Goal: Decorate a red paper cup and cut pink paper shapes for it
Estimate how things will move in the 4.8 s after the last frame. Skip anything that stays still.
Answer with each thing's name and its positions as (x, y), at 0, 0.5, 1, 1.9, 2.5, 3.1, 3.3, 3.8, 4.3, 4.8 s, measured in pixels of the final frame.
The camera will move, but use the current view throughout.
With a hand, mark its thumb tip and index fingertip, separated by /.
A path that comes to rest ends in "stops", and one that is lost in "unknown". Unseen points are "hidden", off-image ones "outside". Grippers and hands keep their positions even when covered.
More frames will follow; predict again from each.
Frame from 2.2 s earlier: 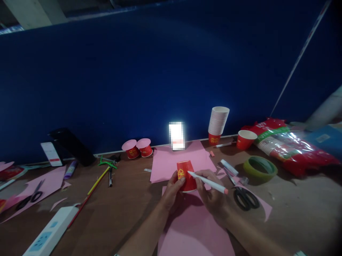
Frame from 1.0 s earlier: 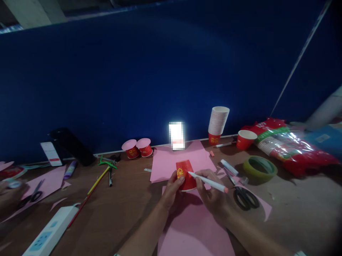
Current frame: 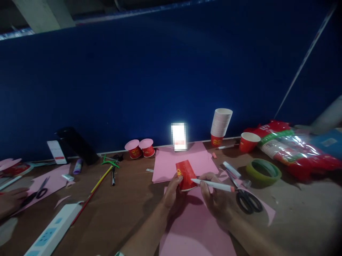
red paper cup: (186, 175) (184, 174) (183, 170) (184, 168) (187, 164) (190, 165) (189, 165) (186, 168) stops
white marker with orange end: (213, 184) (208, 184) (204, 183) (203, 178) (207, 178) (207, 178) (207, 179) (205, 181) (205, 180) (207, 179)
left hand: (182, 175)/(187, 173) (180, 174)/(186, 172) (181, 173)/(183, 166) (183, 174)/(178, 168) (185, 177)/(179, 167) (189, 182)/(181, 170) (188, 182)/(180, 169) (186, 179)/(178, 166) (187, 179)/(181, 166) (182, 177)/(185, 168)
right hand: (202, 182)/(200, 183) (202, 181)/(198, 173) (195, 181)/(194, 175) (191, 183)/(195, 170) (197, 175)/(198, 168) (198, 175)/(198, 167) (197, 176)/(197, 168) (193, 181)/(196, 170) stops

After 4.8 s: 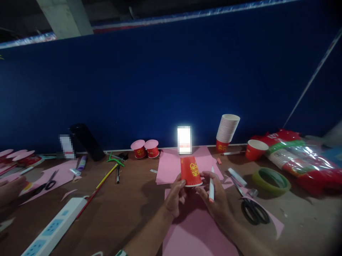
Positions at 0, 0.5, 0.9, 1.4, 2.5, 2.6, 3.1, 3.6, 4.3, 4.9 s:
white marker with orange end: (212, 184) (211, 184) (210, 184) (217, 193) (216, 191) (216, 190) (216, 190) (215, 190) (214, 190) (217, 188)
right hand: (197, 187)/(203, 174) (198, 184)/(202, 174) (198, 183)/(201, 174) (207, 186)/(203, 176) (206, 189)/(204, 185) (206, 188)/(204, 186) (207, 188)/(204, 186) (206, 187)/(203, 187) (205, 187)/(203, 188) (208, 184)/(205, 185)

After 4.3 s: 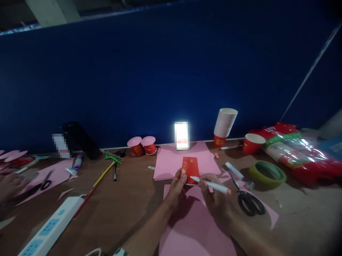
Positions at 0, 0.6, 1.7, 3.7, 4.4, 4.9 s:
white marker with orange end: (211, 184) (214, 183) (222, 177) (223, 177) (214, 185) (215, 185)
right hand: (202, 182)/(200, 183) (205, 179)/(202, 180) (213, 171)/(210, 174) (215, 171)/(212, 176) (205, 182)/(201, 178) (206, 181)/(202, 177)

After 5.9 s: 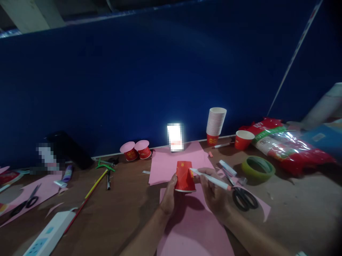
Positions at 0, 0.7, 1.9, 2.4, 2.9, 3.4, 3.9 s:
white marker with orange end: (211, 178) (211, 178) (212, 177) (213, 178) (212, 178) (212, 178) (206, 187)
right hand: (201, 176)/(199, 172) (201, 177)/(198, 173) (203, 173)/(200, 172) (203, 174)/(200, 173) (202, 175)/(199, 174) (202, 175)/(200, 173) (197, 185)/(193, 182)

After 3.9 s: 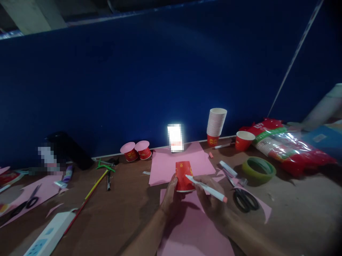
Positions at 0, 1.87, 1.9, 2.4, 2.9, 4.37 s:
left hand: (176, 178)/(185, 179) (179, 177)/(184, 173) (179, 177)/(184, 173) (178, 177)/(183, 171) (176, 176)/(183, 171) (179, 177)/(186, 176)

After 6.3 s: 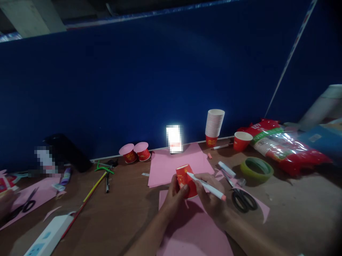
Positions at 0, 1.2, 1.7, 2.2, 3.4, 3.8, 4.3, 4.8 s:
red paper cup: (186, 181) hidden (187, 181) (187, 181) (180, 176) (182, 176) stops
white marker with orange end: (206, 186) (207, 185) (207, 183) (209, 184) (197, 182) (200, 178) stops
right hand: (198, 182)/(194, 180) (198, 181)/(195, 180) (199, 180)/(196, 178) (200, 181)/(197, 179) (192, 181)/(190, 172) (195, 176)/(194, 166) stops

